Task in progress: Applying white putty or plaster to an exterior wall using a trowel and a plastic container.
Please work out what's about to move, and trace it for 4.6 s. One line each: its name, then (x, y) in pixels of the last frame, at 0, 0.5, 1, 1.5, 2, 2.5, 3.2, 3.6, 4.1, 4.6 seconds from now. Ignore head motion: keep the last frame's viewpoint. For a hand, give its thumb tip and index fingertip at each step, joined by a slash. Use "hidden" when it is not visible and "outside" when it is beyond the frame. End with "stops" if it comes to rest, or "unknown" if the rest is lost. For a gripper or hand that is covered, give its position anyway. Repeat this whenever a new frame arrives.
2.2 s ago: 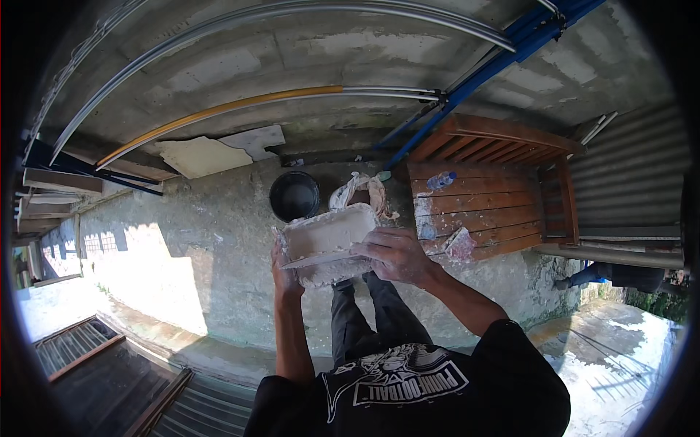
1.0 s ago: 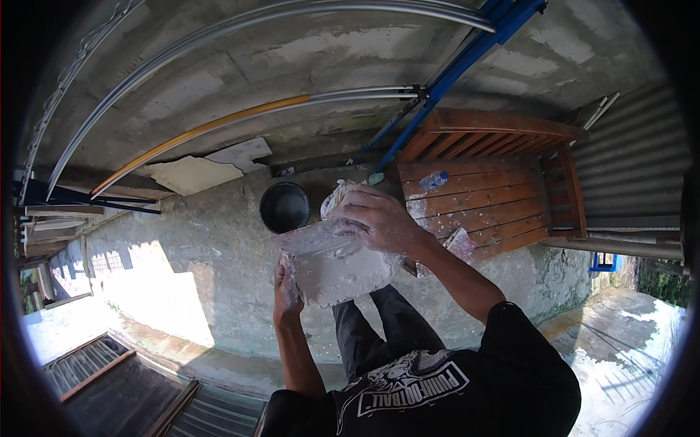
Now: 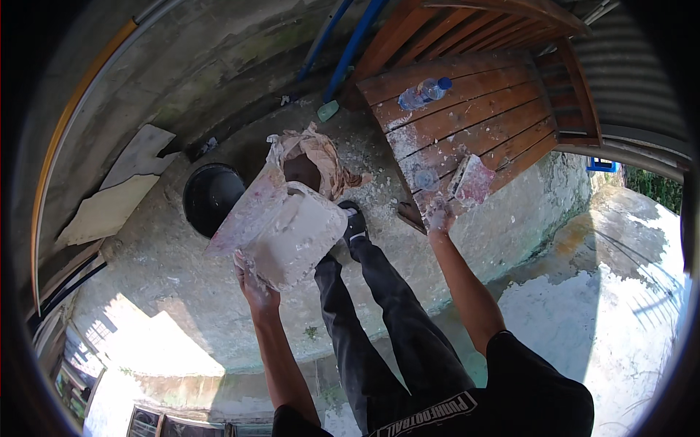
rectangular plastic putty container: (291, 236) (251, 261) (241, 278) (243, 284) (245, 278) (232, 268) (260, 238) (264, 231) (260, 234) (260, 237)
flat pink plaster-covered trowel: (252, 210) (209, 249) (199, 271) (201, 280) (203, 273) (193, 270) (221, 233) stops
powder-coated plastic scoop cup: hidden hidden hidden hidden hidden (280, 192) (270, 216) (258, 235) (259, 232) (284, 204)
left hand: (239, 258)/(243, 241) (225, 286)/(217, 272) (210, 303)/(210, 289) (211, 310)/(214, 297) (216, 304)/(217, 292) (213, 298)/(211, 285) (232, 267)/(231, 255) (232, 263)/(235, 251) (234, 265)/(232, 253) (233, 267)/(233, 256)
right hand: (438, 202)/(435, 197) (368, 229)/(366, 229) (265, 204)/(268, 202) (272, 193)/(273, 188) (271, 186)/(270, 181) (273, 194)/(278, 186) (284, 228)/(286, 204) (272, 247)/(267, 225) (275, 241)/(269, 222) (296, 209)/(299, 188)

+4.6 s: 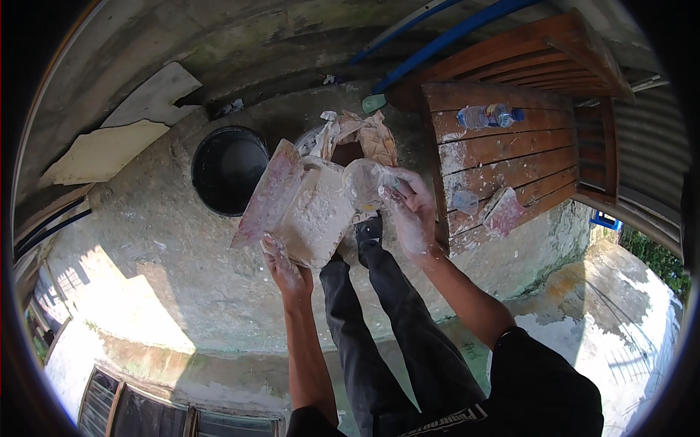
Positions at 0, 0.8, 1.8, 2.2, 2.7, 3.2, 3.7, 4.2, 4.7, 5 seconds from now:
rectangular plastic putty container: (315, 213) (352, 215) (508, 403) hidden hidden hidden hidden hidden hidden hidden
flat pink plaster-covered trowel: (269, 194) (311, 186) outside hidden hidden hidden hidden hidden hidden hidden
powder-coated plastic scoop cup: (367, 185) (446, 157) hidden hidden hidden hidden hidden hidden hidden hidden
left hand: (272, 240)/(273, 226) (304, 228)/(306, 215) outside/(460, 395) unknown
right hand: (382, 195)/(389, 171) (455, 158)/(456, 156) (607, 412)/(628, 386) unknown

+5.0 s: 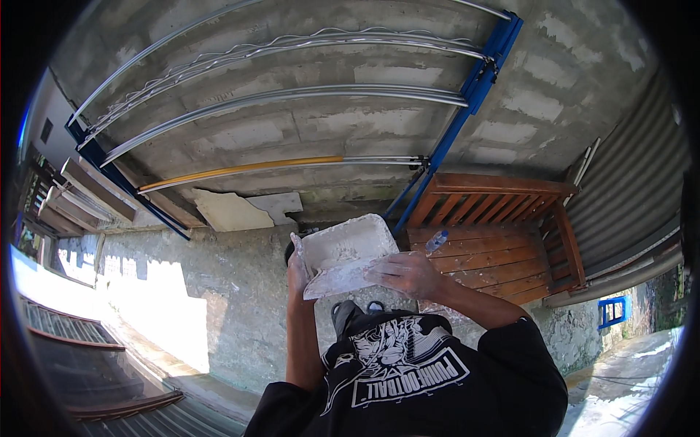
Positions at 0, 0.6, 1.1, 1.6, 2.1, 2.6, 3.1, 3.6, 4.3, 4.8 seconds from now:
rectangular plastic putty container: (346, 250) (348, 259) (343, 257) (352, 262) (345, 248) (359, 251) (368, 251) (362, 261) (325, 269) (308, 283)
flat pink plaster-covered trowel: (346, 279) (339, 254) (346, 270) (346, 242) (347, 277) (366, 284) (387, 281) (380, 220) (317, 269) (290, 278)
left hand: (294, 240)/(318, 238) (296, 241)/(322, 240) (292, 244)/(319, 243) (297, 242)/(323, 241) (290, 239)/(314, 238) (304, 239)/(333, 240) (315, 236)/(342, 237) (304, 238)/(331, 239) (271, 257)/(295, 255) (258, 266)/(281, 263)
right hand: (386, 282)/(369, 274) (382, 260)/(367, 253) (380, 258)/(371, 252) (385, 247)/(373, 234) (390, 279)/(374, 273) (409, 278)/(397, 275) (424, 270)/(418, 265) (412, 233)/(410, 223) (357, 258)/(345, 245) (335, 283)/(315, 274)

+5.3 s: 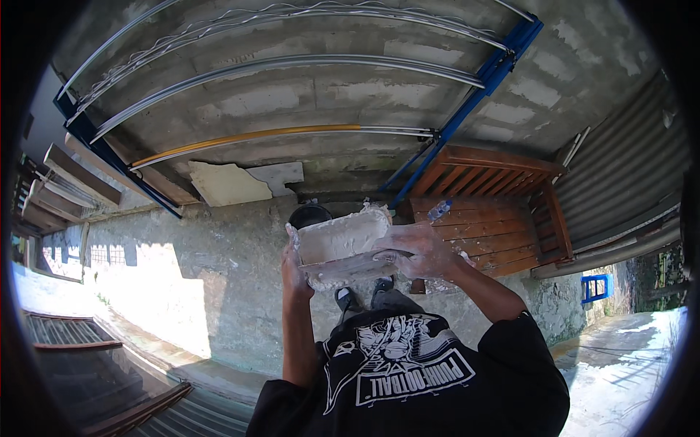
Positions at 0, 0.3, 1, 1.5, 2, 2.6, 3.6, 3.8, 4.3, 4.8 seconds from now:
rectangular plastic putty container: (345, 249) (341, 248) (339, 244) (335, 242) stops
flat pink plaster-covered trowel: (348, 265) (338, 258) (338, 267) (330, 267) (330, 251) (323, 261) (328, 264) (328, 257) (320, 259) (335, 284)
left hand: (287, 233)/(314, 234) (283, 232)/(309, 230) (280, 231)/(305, 232) (278, 232)/(297, 229) (278, 229)/(303, 229) (278, 231)/(296, 229) (275, 233)/(295, 232) (276, 231)/(297, 230) stops
right hand: (388, 255)/(377, 247) (380, 249)/(369, 238) (380, 257)/(367, 250) (380, 261)/(365, 255) (370, 243)/(360, 234) (372, 257)/(355, 250) (375, 258)/(357, 250) (371, 250)/(359, 239) (373, 258)/(355, 251) (382, 279)/(369, 280)

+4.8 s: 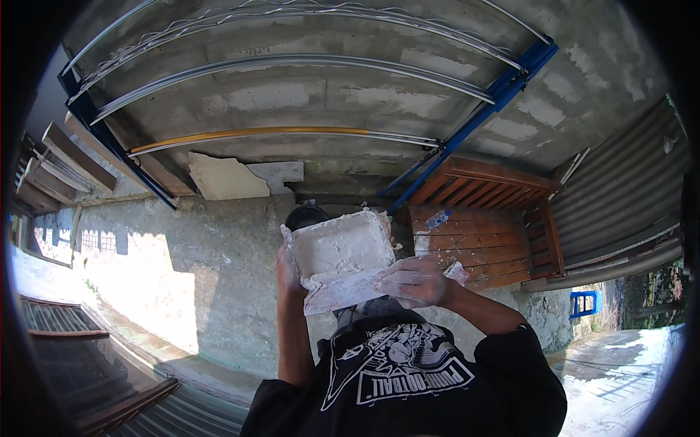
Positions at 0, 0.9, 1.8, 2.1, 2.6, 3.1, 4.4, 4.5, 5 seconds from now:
rectangular plastic putty container: (341, 249) (347, 267) (345, 259) (349, 260) (356, 262) (356, 255) stops
flat pink plaster-covered trowel: (346, 291) (339, 235) (341, 262) (343, 250) (348, 247) (357, 268) (359, 267) (360, 266) (351, 244)
left hand: (282, 230)/(310, 234) (288, 238)/(312, 238) (290, 237)/(314, 240) (293, 236)/(316, 237) (304, 235)/(327, 239) stops
right hand: (393, 287)/(382, 288) (378, 237)/(375, 223) (386, 268)/(371, 259) (387, 256)/(374, 246) (392, 254)/(379, 244) (400, 265)/(388, 256) (400, 262)/(393, 252) (402, 261)/(393, 249) (391, 256)/(383, 241)

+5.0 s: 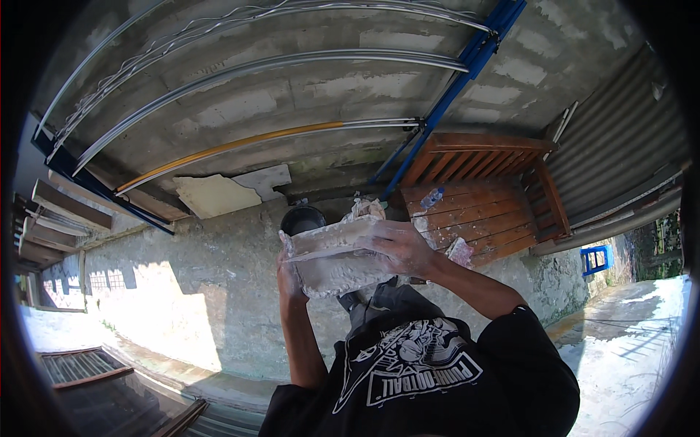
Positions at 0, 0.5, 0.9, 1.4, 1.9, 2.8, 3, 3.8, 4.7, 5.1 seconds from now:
rectangular plastic putty container: (341, 258) (338, 256) (334, 258) (338, 266) (333, 261) (354, 247) (373, 246) (399, 253) (380, 357) (370, 394)
flat pink plaster-covered trowel: (330, 250) (334, 268) (329, 272) (330, 244) (330, 279) (362, 264) (379, 247) (410, 255) (380, 366) (364, 416)
left hand: (283, 242)/(308, 241) (279, 242)/(305, 241) (273, 243)/(300, 245) (281, 242)/(304, 244) (273, 242)/(298, 245) (293, 235)/(318, 236) (313, 231)/(339, 233) (349, 258)/(368, 248) unknown
right hand: (375, 254)/(362, 242) (371, 258)/(361, 249) (376, 264)/(361, 256) (374, 247)/(361, 237) (375, 268)/(362, 260) (403, 254)/(394, 242) (417, 238)/(409, 227) (434, 238)/(422, 233) (401, 344)/(394, 343) (382, 399)/(375, 399)

